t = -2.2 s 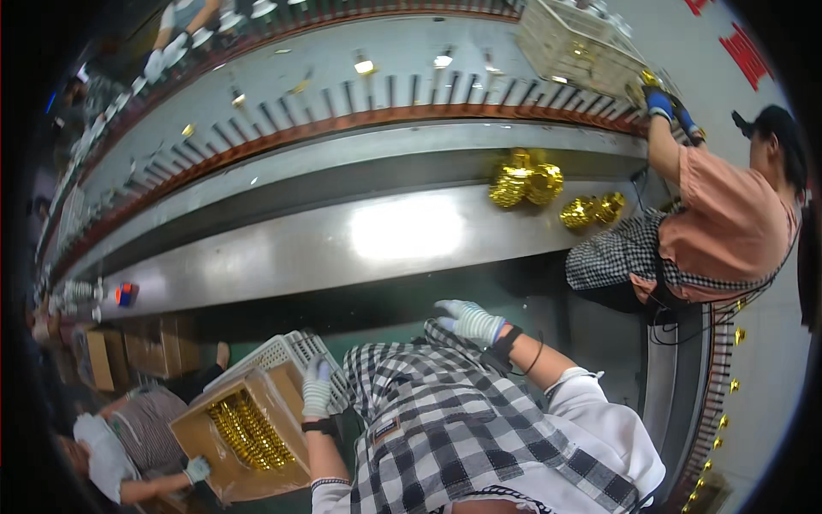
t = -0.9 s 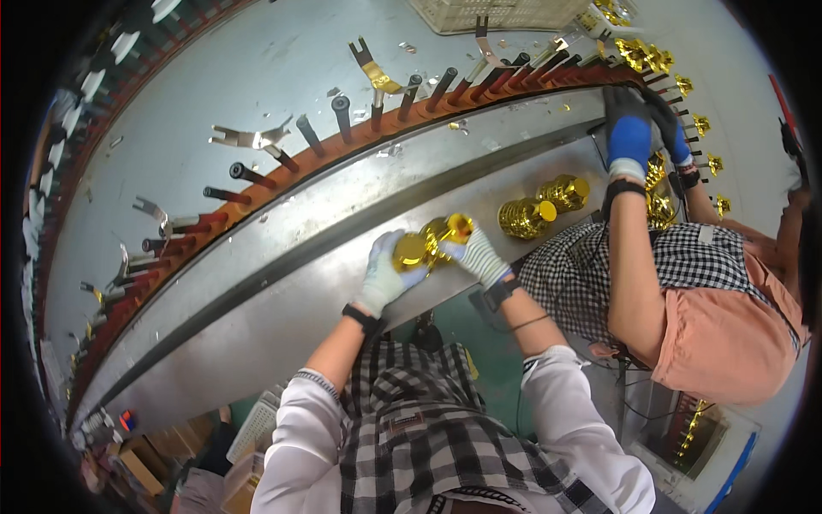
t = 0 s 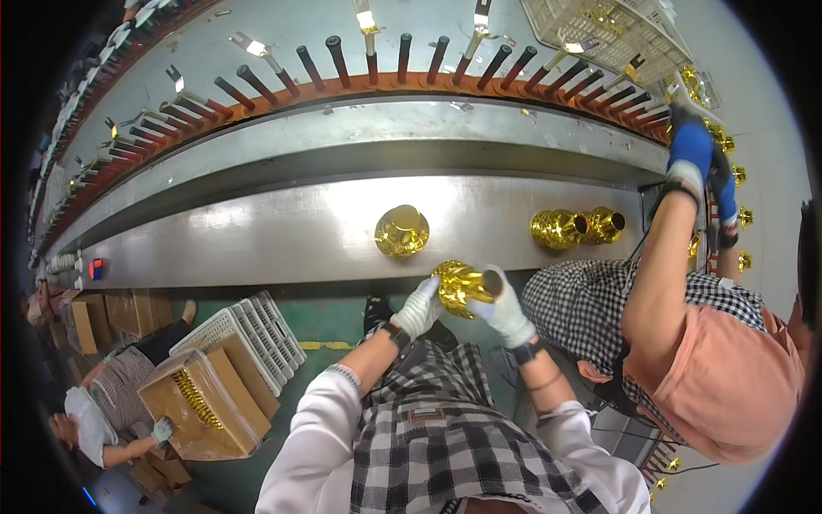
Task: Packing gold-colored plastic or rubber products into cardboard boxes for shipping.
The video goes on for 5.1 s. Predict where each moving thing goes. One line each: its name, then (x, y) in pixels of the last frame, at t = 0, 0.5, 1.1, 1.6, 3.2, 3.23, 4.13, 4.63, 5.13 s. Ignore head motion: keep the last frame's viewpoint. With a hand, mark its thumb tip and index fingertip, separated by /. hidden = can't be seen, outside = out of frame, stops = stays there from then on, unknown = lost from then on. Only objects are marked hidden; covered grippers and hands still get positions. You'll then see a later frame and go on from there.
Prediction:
stack of gold plastic cups: (465, 287) (473, 202) (516, 178) (498, 164) (501, 156) (499, 155) (495, 140) (505, 142) (509, 173)
left hand: (435, 272)/(452, 269) (423, 246)/(416, 236) (346, 318)/(342, 319) (273, 355)/(279, 358) (363, 304)/(368, 307) (374, 291)/(381, 294) (397, 265)/(394, 272) (400, 269)/(400, 279) (398, 295)/(399, 299)
right hand: (467, 304)/(477, 269) (488, 195)/(484, 166) (544, 144)/(527, 137) (515, 130)/(503, 124) (516, 124)/(509, 129) (517, 124)/(509, 128) (512, 108)/(499, 102) (520, 109)/(507, 105) (530, 137)/(520, 134)

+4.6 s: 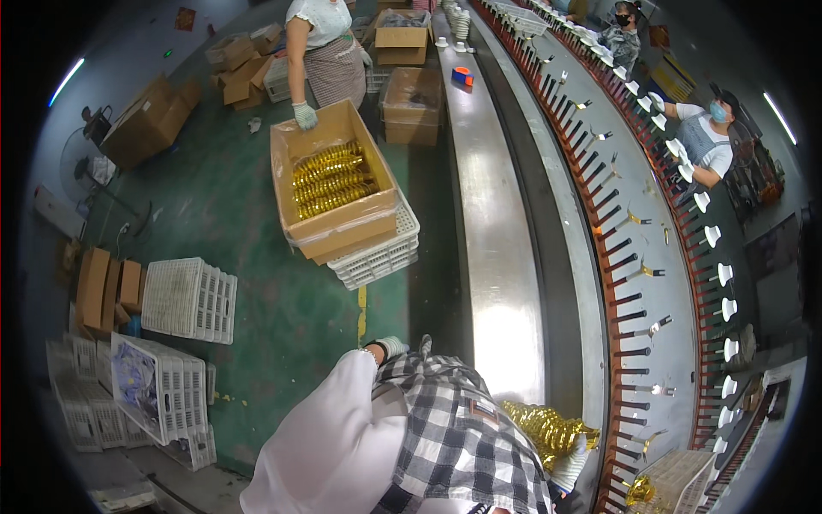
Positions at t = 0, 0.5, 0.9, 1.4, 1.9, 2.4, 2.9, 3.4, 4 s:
stack of gold plastic cups: (550, 430) (523, 438) (508, 400) (475, 413) (445, 406) (454, 420) (353, 340) (266, 250) (256, 222)
left hand: (411, 347)/(400, 347) (385, 344)/(380, 345) (349, 308)/(358, 308) (438, 366)/(427, 392) (414, 357)/(412, 381) (407, 360)/(417, 371) (284, 296)/(301, 283) (220, 243)/(233, 235) (208, 242)/(220, 242)
right hand: (583, 438)/(583, 428) (559, 449)/(560, 442) (533, 412)/(546, 404) (506, 425)/(522, 416) (469, 415)/(489, 406) (508, 455)/(503, 432) (457, 383)/(439, 350) (333, 229)/(326, 224) (308, 169)/(302, 182)

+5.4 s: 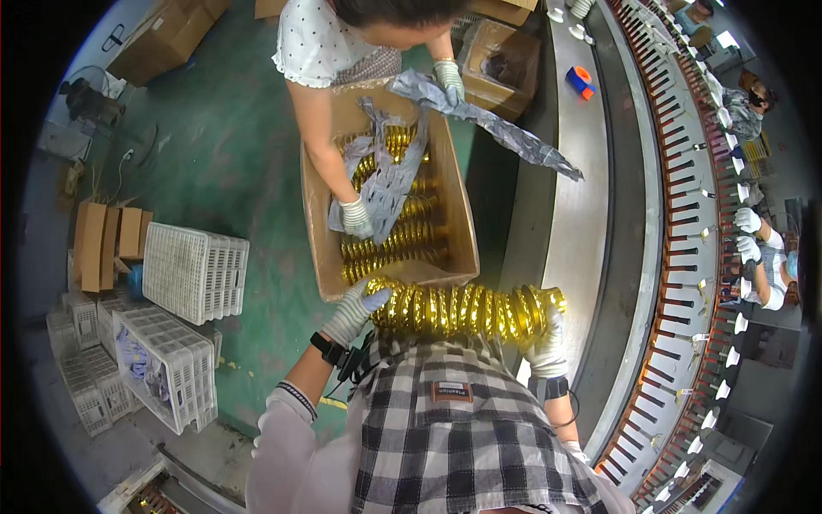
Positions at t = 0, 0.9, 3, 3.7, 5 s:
stack of gold plastic cups: (462, 312) (460, 316) (464, 322) (404, 233) (377, 249)
left hand: (389, 289)/(383, 279) (386, 292)/(376, 277) (388, 307)/(392, 299) (339, 223)/(347, 233) (367, 265)/(355, 230)
right hand: (557, 307)/(532, 291) (556, 313)/(532, 297) (558, 311)/(533, 296) (463, 200)/(441, 201) (399, 248)/(429, 243)

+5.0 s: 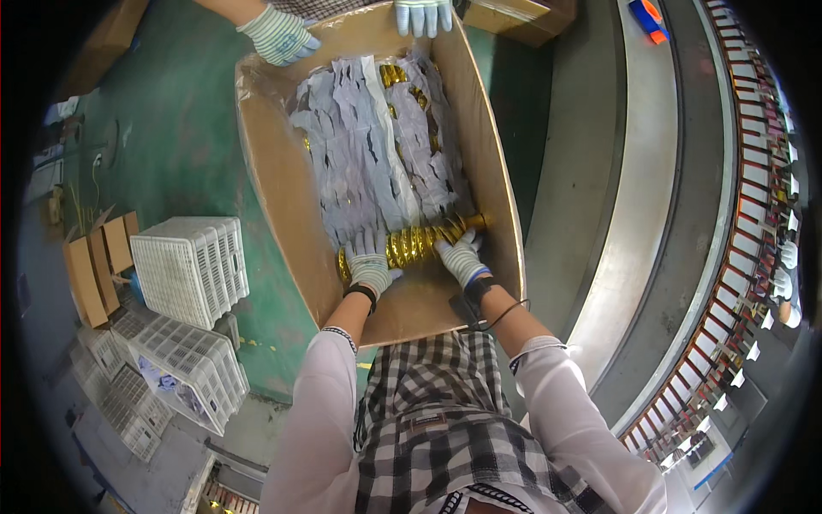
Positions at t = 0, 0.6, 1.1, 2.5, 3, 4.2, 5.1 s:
stack of gold plastic cups: (411, 245) (449, 214) hidden hidden hidden hidden hidden
stack of gold plastic cups: hidden hidden hidden (577, 435) (599, 418) (594, 446) (554, 475)
stack of gold plastic cups: hidden hidden hidden (576, 407) (606, 397) hidden hidden
left hand: (400, 272)/(380, 227) (426, 244)/(417, 225) (646, 275)/(647, 259) (595, 399)/(584, 402) (594, 410)/(616, 386) (582, 418)/(570, 403) (539, 432)/(539, 431)
right hand: (440, 240)/(477, 227) (539, 327)/(540, 302) (600, 383)/(599, 375) (575, 438)/(575, 437) (597, 420)/(605, 414) (604, 475)/(613, 465) (574, 507)/(575, 491)

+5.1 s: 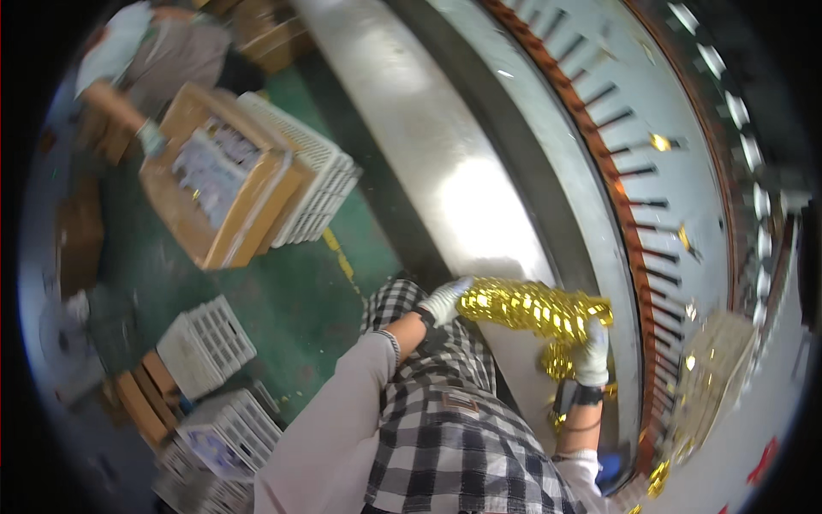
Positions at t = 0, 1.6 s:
stack of gold plastic cups: (533, 308) (263, 192)
left hand: (469, 276)/(483, 282) (235, 212)/(230, 228)
right hand: (595, 318)/(580, 299) (294, 176)/(295, 154)

